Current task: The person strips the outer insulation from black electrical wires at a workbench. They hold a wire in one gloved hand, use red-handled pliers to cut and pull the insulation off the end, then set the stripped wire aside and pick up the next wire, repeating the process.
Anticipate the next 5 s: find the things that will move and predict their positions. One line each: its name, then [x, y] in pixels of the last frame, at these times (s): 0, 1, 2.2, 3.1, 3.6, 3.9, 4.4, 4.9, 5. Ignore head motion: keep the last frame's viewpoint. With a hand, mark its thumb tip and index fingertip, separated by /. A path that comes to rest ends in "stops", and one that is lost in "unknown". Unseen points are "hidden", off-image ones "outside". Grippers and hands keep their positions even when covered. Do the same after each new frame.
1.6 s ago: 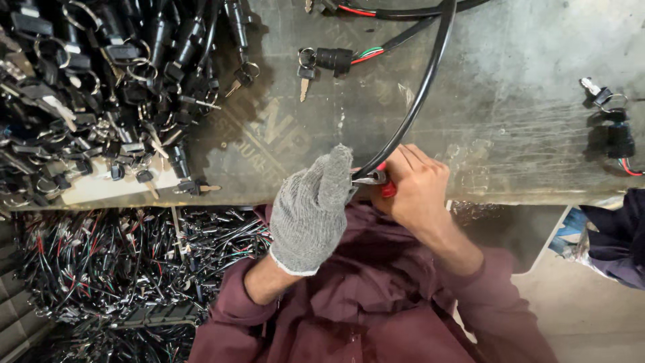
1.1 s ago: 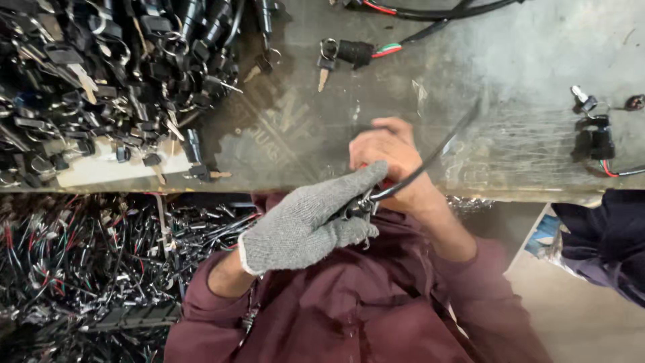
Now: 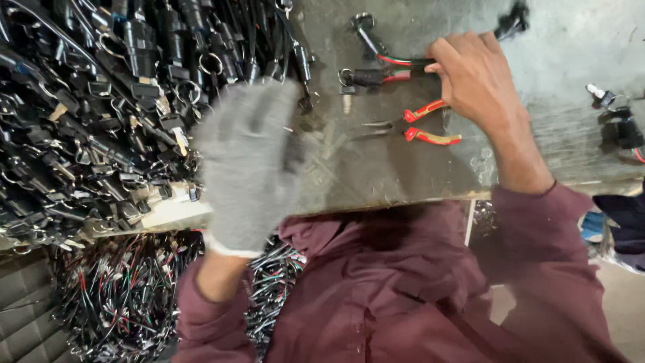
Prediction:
red-handled pliers: [405, 127] [405, 127] [405, 127] [405, 127] [405, 127] [405, 127] [421, 128] [467, 141] [462, 139]
black cable with key switch: [428, 69] [377, 289] hidden [383, 154] [353, 128] [352, 175] [318, 141] [330, 136] [329, 134]
left hand: [313, 138]/[287, 83] [393, 216]/[400, 191] [417, 221]/[396, 203] [460, 171]/[444, 136] [426, 179]/[409, 151] [416, 193]/[407, 164] [372, 177]/[376, 153] [397, 167]/[405, 144] [397, 162]/[406, 142]
right hand: [435, 63]/[438, 56] [394, 278]/[384, 275] outside/[571, 177] [461, 169]/[443, 150] [435, 177]/[413, 160] [431, 180]/[432, 159] [411, 152]/[424, 114] [466, 111]/[460, 98] [463, 104]/[461, 98]

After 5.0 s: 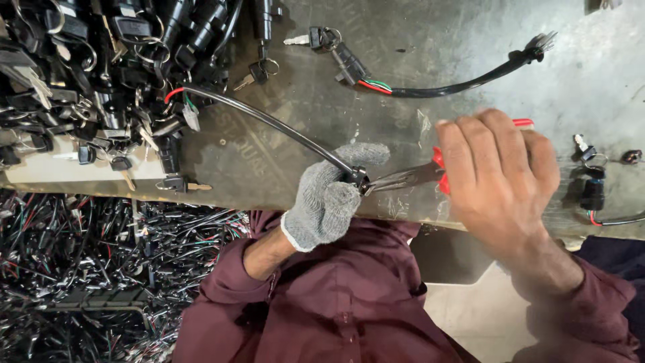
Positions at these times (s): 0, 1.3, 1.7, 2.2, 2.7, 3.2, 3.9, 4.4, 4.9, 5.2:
red-handled pliers: [437, 171] [439, 121] [439, 121] [439, 121] [439, 121] [439, 121] [439, 121] [439, 121] [485, 154] [404, 182]
black cable with key switch: [282, 127] [272, 152] [294, 203] [296, 190] [286, 160] [308, 147] [288, 203] [357, 59] [447, 101] [459, 123]
left hand: [357, 182]/[375, 154] [331, 204]/[346, 179] [350, 218]/[341, 202] [383, 215]/[378, 195] [368, 209]/[356, 151] [374, 189]/[372, 151] [369, 239]/[381, 215] [363, 167]/[371, 145] [381, 204]/[394, 176] [392, 228]/[392, 153]
right hand: [451, 132]/[451, 125] [386, 170]/[439, 110] [370, 202]/[380, 178] [376, 205]/[379, 180] [371, 203]/[371, 176] [377, 178]/[363, 165] [368, 217]/[337, 191] [374, 184]/[407, 150] [433, 165]/[434, 137] [383, 181]/[397, 159]

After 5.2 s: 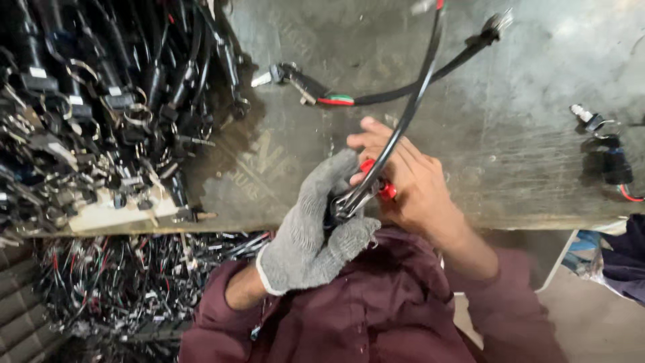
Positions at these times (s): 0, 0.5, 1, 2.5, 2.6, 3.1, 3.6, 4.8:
red-handled pliers: [375, 184] [373, 187] [379, 191] [391, 141] stops
black cable with key switch: [406, 119] [366, 114] [398, 115] hidden hidden hidden hidden hidden
black cable with key switch: [385, 97] [385, 97] [385, 97] [400, 109] [384, 119] [332, 288] [308, 216] [279, 153]
left hand: [367, 229]/[346, 158] [355, 215]/[330, 156] [328, 209]/[329, 164] [334, 176]/[320, 135] [355, 199]/[356, 180] [345, 231]/[342, 213] [272, 237]/[291, 218] [333, 178]/[330, 158]
right hand: [365, 187]/[369, 164] [368, 192]/[369, 170] [369, 198]/[380, 177] [362, 149]/[356, 135] [391, 168]/[398, 152] [341, 303]/[334, 296] [335, 239]/[343, 227] [360, 193]/[356, 167]

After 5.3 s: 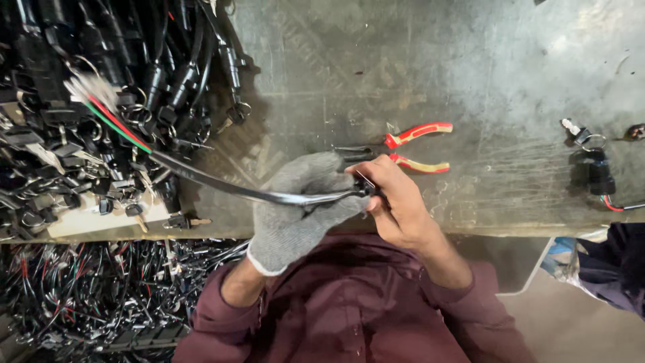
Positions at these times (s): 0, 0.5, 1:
black cable with key switch: [252, 194] [258, 164] [294, 115]
left hand: [350, 203]/[333, 170] [352, 196]/[326, 151] [360, 202]/[361, 157]
right hand: [368, 197]/[358, 170] [369, 194]/[365, 165] [373, 194]/[357, 189]

